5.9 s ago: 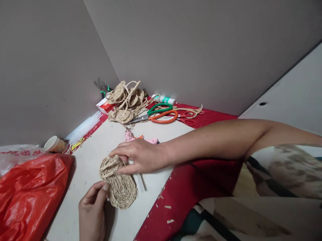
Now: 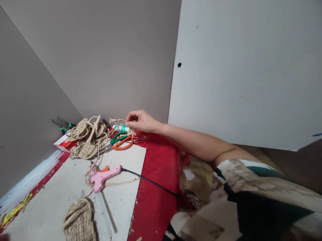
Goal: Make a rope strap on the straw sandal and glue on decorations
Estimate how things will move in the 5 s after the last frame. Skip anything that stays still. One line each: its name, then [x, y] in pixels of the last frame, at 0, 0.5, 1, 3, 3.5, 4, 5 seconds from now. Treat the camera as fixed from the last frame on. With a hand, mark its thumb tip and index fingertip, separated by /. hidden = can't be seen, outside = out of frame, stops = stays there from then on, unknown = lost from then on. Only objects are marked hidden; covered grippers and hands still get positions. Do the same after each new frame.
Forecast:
long braided straw rope: [116, 183] [116, 183] [116, 183] [116, 183] [113, 186] [102, 190] [114, 175]
short frayed straw rope: [126, 123] outside outside [131, 138] stops
twisted straw rope with folded end: hidden hidden hidden [106, 134] [115, 131] stops
pink hot glue gun: [103, 176] [103, 176] [103, 176] [103, 176] [103, 176] [103, 176] [120, 164]
right hand: [127, 124]/[127, 124] outside outside [111, 117]/[114, 116] [119, 199]/[125, 187] [113, 202]/[112, 203] [90, 167]/[91, 170]

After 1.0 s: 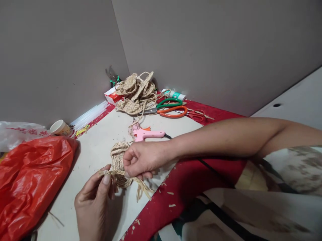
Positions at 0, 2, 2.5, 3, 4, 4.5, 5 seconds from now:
long braided straw rope: [154, 141] [154, 141] [151, 141] [139, 140] [155, 132] [162, 172] [153, 167]
short frayed straw rope: [129, 177] [183, 103] stops
twisted straw rope with folded end: hidden [153, 92] [166, 90] stops
pink hot glue gun: [144, 135] [144, 135] [144, 135] [144, 135] [162, 125] [163, 121] [163, 121]
right hand: [128, 178]/[135, 175] [169, 70]/[169, 71] [161, 150]/[166, 144] [153, 150]/[150, 151] [140, 116]/[139, 119] [130, 180]/[130, 178] [129, 172]/[122, 165]

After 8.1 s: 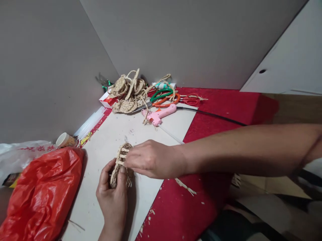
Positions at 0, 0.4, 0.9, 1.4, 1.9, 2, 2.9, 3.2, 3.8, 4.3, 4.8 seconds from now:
woven straw sandal: [121, 166] [122, 168] [126, 164] [124, 172] [123, 169] [125, 165] [107, 165] [109, 164] [114, 164] [114, 162] [114, 165]
long braided straw rope: [180, 183] [181, 182] [182, 181] [184, 181] [185, 178] [184, 179] [119, 158] [121, 159] [121, 152] [120, 149] [117, 149]
left hand: [122, 168]/[115, 162] [121, 169]/[117, 164] [125, 171]/[122, 160] [125, 169]/[124, 161] [124, 168]/[120, 159] [119, 167]/[115, 160] [96, 162]/[99, 157] [99, 162]/[102, 158] [103, 166]/[100, 162] [105, 166]/[102, 164] [103, 164]/[103, 160]
right hand: [130, 168]/[129, 167] [130, 166]/[129, 166] [130, 165]/[129, 166] [128, 166]/[124, 163] [128, 166]/[124, 163] [126, 165]/[119, 160] [130, 161]/[124, 163] [131, 161]/[123, 163] [132, 153]/[122, 157] [131, 151]/[116, 154] [124, 151]/[121, 155]

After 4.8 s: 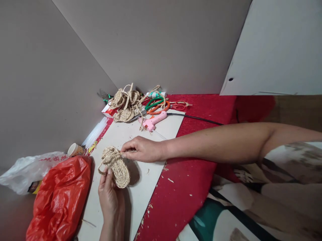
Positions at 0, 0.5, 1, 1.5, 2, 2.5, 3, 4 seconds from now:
woven straw sandal: [116, 167] [120, 167] [120, 167] [122, 166] [124, 169] [127, 163] [133, 160] [135, 170]
long braided straw rope: [120, 155] [121, 147] [122, 153] [125, 147] [132, 138] [131, 143] [129, 150] [134, 155]
left hand: [109, 168]/[109, 165] [106, 170]/[99, 167] [114, 174]/[111, 167] [118, 166]/[104, 160] [116, 166]/[115, 162] [125, 168]/[109, 160] [115, 175]/[95, 157] [128, 175]/[123, 175]
right hand: [124, 155]/[123, 159] [125, 149]/[126, 153] [129, 160]/[119, 155] [123, 149]/[117, 147] [126, 147]/[127, 145] [126, 158]/[121, 152] [131, 161]/[128, 160] [128, 162]/[129, 164]

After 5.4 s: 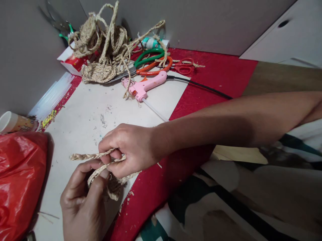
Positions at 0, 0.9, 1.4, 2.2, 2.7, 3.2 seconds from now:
woven straw sandal: [111, 175] [90, 164] [96, 163] [99, 159] [101, 158] [101, 156]
long braided straw rope: [110, 152] [94, 173] [149, 133] [155, 133] [163, 132] [161, 133]
left hand: [105, 171]/[98, 165] [74, 173]/[72, 172] [89, 170]/[83, 169] [95, 169]/[87, 165] [100, 171]/[95, 165] [100, 177]/[93, 172]
right hand: [112, 165]/[112, 165] [94, 176]/[97, 181] [104, 170]/[112, 174] [100, 169]/[109, 175] [101, 169]/[109, 177] [99, 171]/[109, 181]

